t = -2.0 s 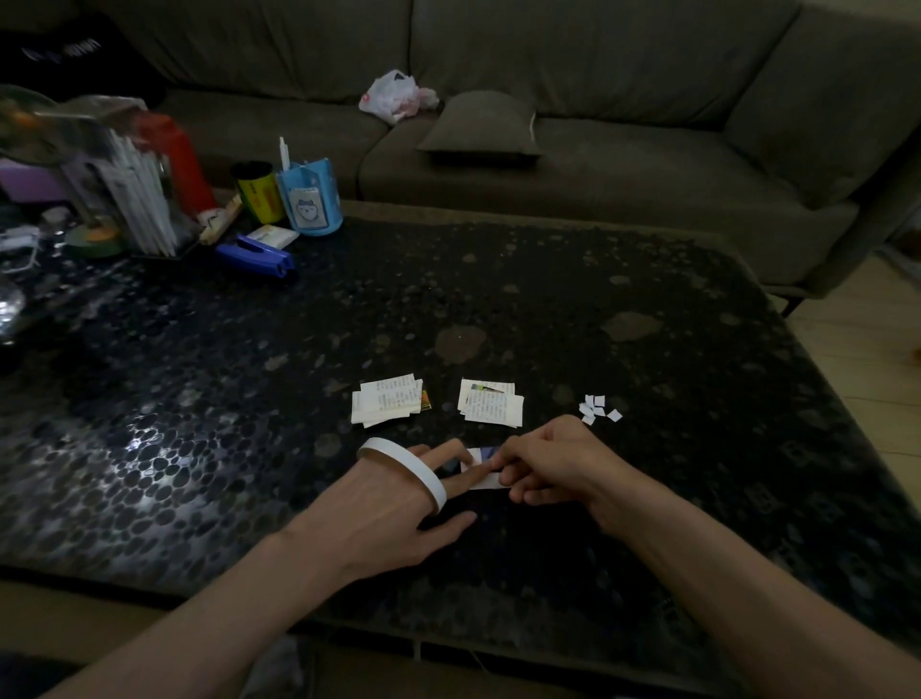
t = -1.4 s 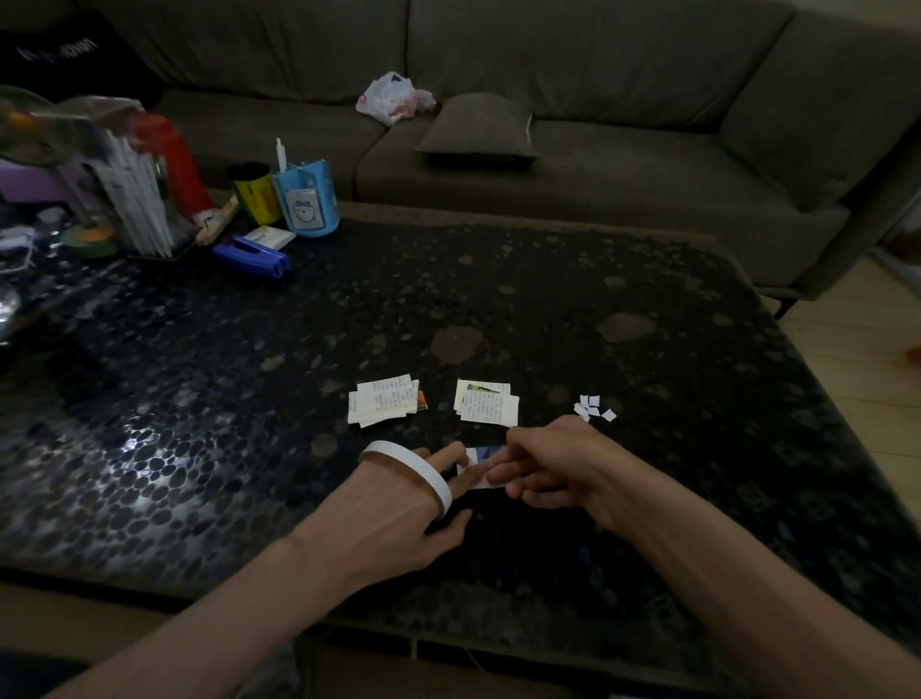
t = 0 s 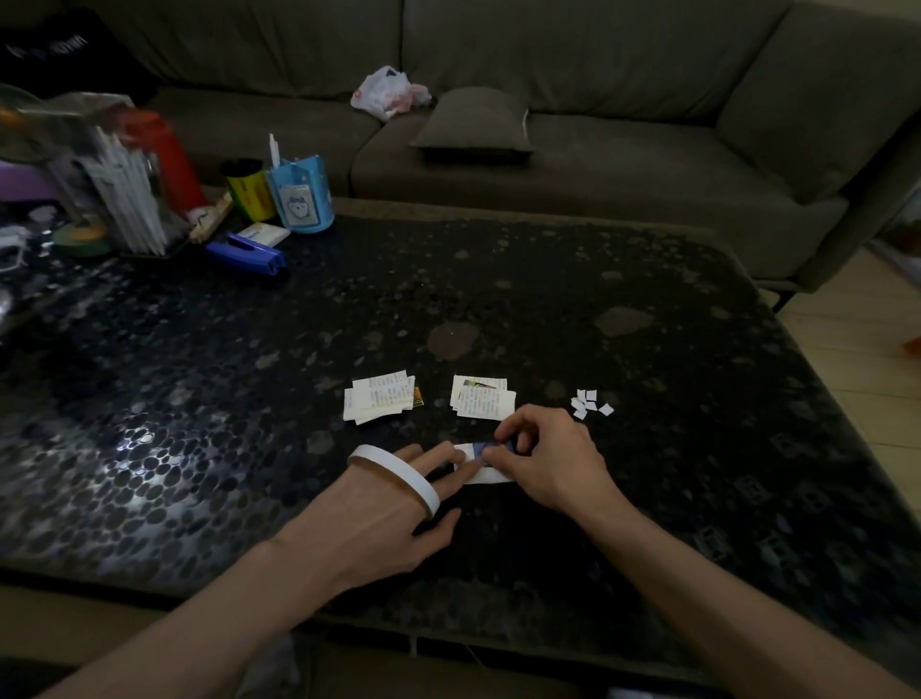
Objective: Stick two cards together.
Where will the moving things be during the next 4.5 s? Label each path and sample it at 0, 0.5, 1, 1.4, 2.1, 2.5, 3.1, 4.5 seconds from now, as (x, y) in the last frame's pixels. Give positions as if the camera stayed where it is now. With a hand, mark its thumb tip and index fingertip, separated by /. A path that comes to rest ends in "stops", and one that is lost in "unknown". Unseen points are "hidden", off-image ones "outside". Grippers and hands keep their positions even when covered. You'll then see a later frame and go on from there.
white tape roll: (393, 480) (389, 482) (384, 474) (378, 464) (356, 444) (359, 421) (342, 413) (352, 462)
white card with printed text: (486, 404) (486, 404) (486, 404) (484, 405) (486, 400) (465, 417) (482, 416) (474, 453)
left hand: (459, 510)/(475, 453) (456, 510)/(478, 457) (456, 502)/(477, 462) (448, 491)/(466, 455) (441, 466)/(446, 464) (451, 407)/(449, 427) (428, 424)/(433, 416) (419, 477)/(451, 447)
right hand: (480, 450)/(496, 433) (481, 444)/(499, 429) (506, 407)/(506, 403) (494, 420)/(493, 391) (506, 408)/(505, 396) (490, 444)/(478, 418) (496, 407)/(497, 407) (483, 438)/(488, 414)

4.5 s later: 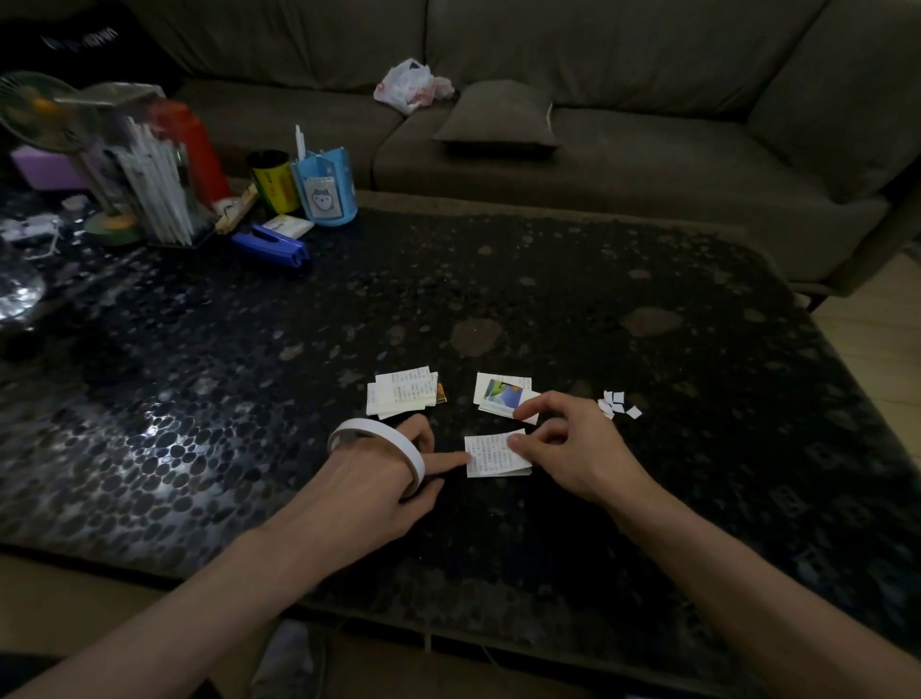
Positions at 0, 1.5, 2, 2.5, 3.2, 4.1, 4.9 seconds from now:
white tape roll: (376, 457) (383, 455) (386, 454) (389, 446) (421, 425) (405, 398) (397, 389)
white card with printed text: (498, 453) (497, 454) (497, 455) (498, 455) (497, 453) (497, 404) (502, 391)
left hand: (442, 475)/(475, 445) (448, 477)/(479, 445) (445, 480)/(474, 452) (459, 469)/(476, 452) (495, 467)/(485, 424) (495, 397)/(496, 403) (488, 380)/(491, 387)
right hand: (508, 438)/(513, 413) (507, 438)/(511, 420) (481, 443)/(511, 419) (514, 440)/(532, 408) (501, 459)/(507, 424) (507, 394)/(505, 400) (511, 381)/(508, 381)

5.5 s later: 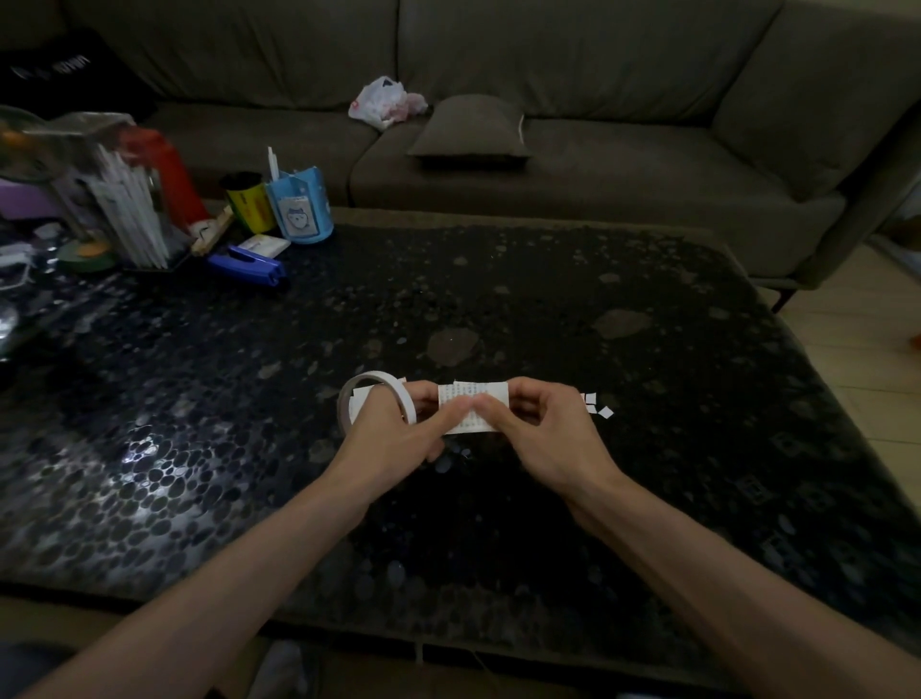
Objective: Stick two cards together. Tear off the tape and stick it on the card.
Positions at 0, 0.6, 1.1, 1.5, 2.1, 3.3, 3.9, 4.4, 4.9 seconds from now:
white tape roll: (377, 406) (350, 405) (287, 408) (299, 407) (394, 375) (440, 366) (443, 369) (437, 381) (448, 366)
white card with printed text: (473, 406) (449, 395) (409, 382) (372, 398) hidden (379, 394) stops
left hand: (465, 396)/(469, 405) (434, 386)/(438, 393) (376, 393)/(371, 399) (361, 404)/(360, 427) (430, 395)/(440, 424) (464, 408)/(483, 432) (477, 396)/(492, 415) (467, 422)/(484, 428) (469, 401)/(481, 414)
right hand: (477, 394)/(473, 391) (469, 404)/(473, 398) (432, 383)/(435, 370) (407, 393)/(410, 384) (433, 387)/(428, 350) (471, 400)/(473, 325) (479, 386)/(479, 361) (462, 409)/(459, 344) (473, 385)/(479, 344)

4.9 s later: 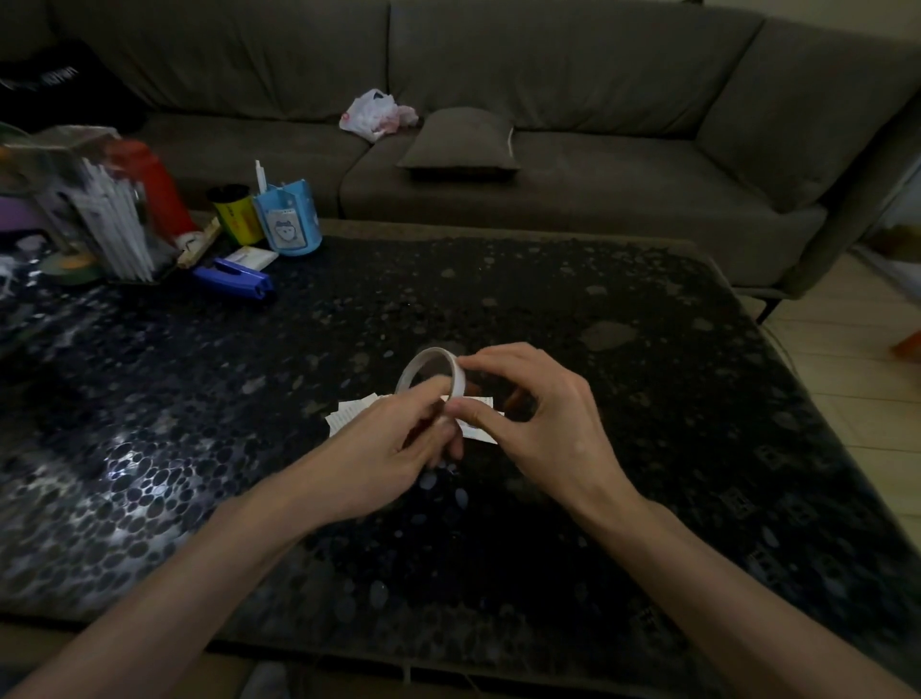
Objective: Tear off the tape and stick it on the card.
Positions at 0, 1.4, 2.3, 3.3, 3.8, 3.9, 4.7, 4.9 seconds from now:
white tape roll: (430, 383) (428, 389) (439, 414) (379, 383) (369, 377) (360, 373) (381, 385) (378, 387)
small piece of white tape: hidden hidden (446, 377) (470, 365) (456, 383) (443, 376) stops
left hand: (452, 419)/(464, 431) (436, 391)/(440, 426) (435, 382)/(447, 418) (425, 363)/(443, 369) (444, 382)/(447, 377) (433, 376)/(438, 371) (441, 377)/(446, 379) (431, 375)/(440, 384)
right hand: (456, 402)/(462, 361) (441, 408)/(451, 358) (457, 376)/(451, 382) (486, 400)/(466, 363) (468, 410)/(447, 377) (465, 418)/(439, 367) (466, 386)/(465, 358) (480, 375)/(478, 370)

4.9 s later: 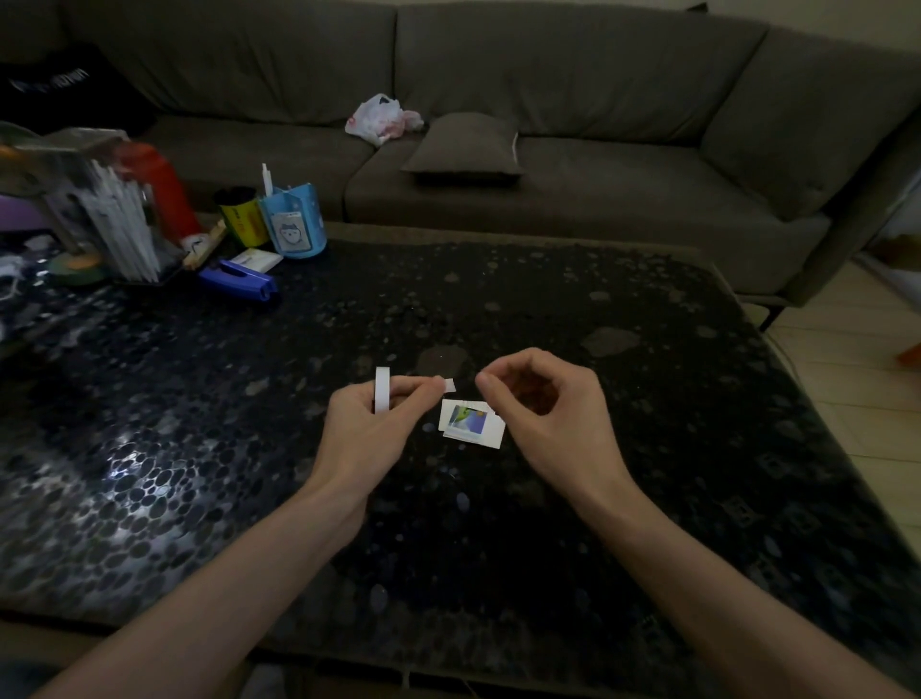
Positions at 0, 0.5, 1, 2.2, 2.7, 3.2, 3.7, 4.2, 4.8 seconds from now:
white tape roll: (381, 391) (406, 392) (412, 395) (419, 399) (420, 399) (419, 397) (417, 396) (420, 395) (386, 387)
small piece of white tape: (449, 385) (473, 380) (483, 374) (488, 373) (489, 373) (488, 372) (488, 369) (492, 370) (457, 380)
left hand: (434, 379)/(443, 389) (448, 374)/(472, 385) (459, 394)/(480, 379) (467, 407)/(486, 381) (465, 406)/(483, 379) (467, 405)/(486, 376) (462, 403)/(480, 374) (472, 398)/(493, 373) (444, 380)/(453, 386)

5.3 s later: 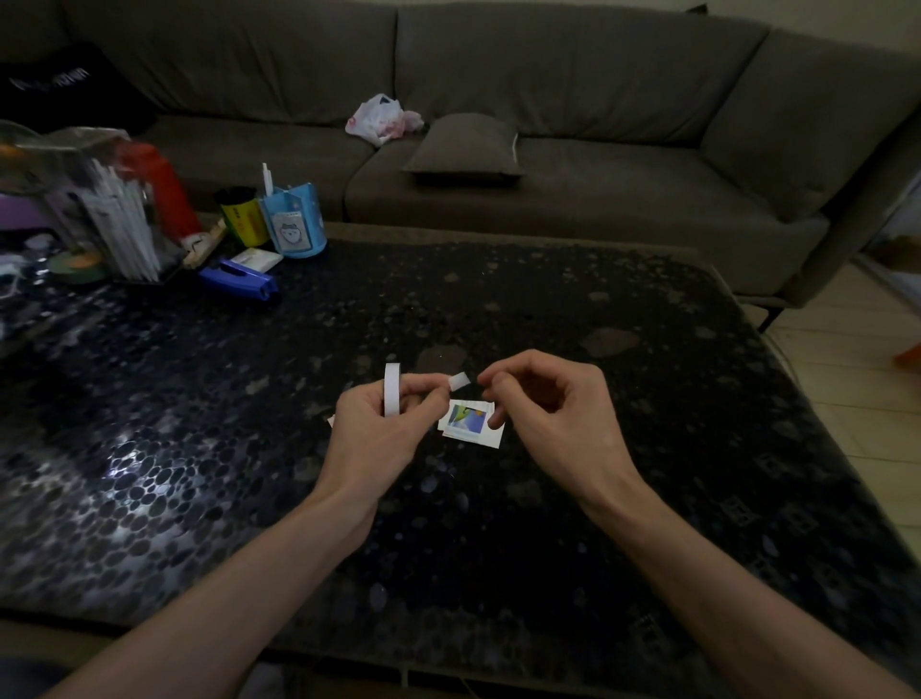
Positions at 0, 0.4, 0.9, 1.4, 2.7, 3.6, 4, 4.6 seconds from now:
white tape roll: (391, 391) (393, 392) (393, 393) (393, 392) (396, 389) (395, 389) (413, 393) (417, 394)
small piece of white tape: (459, 380) (459, 389) (460, 387) (458, 380) (464, 384) (461, 383) (480, 380) (485, 375)
left hand: (442, 386)/(455, 387) (446, 391)/(457, 389) (451, 386)/(456, 388) (445, 385)/(455, 384) (449, 386)/(459, 386) (451, 395)/(461, 390) (459, 408)/(483, 386) (463, 409)/(484, 381)

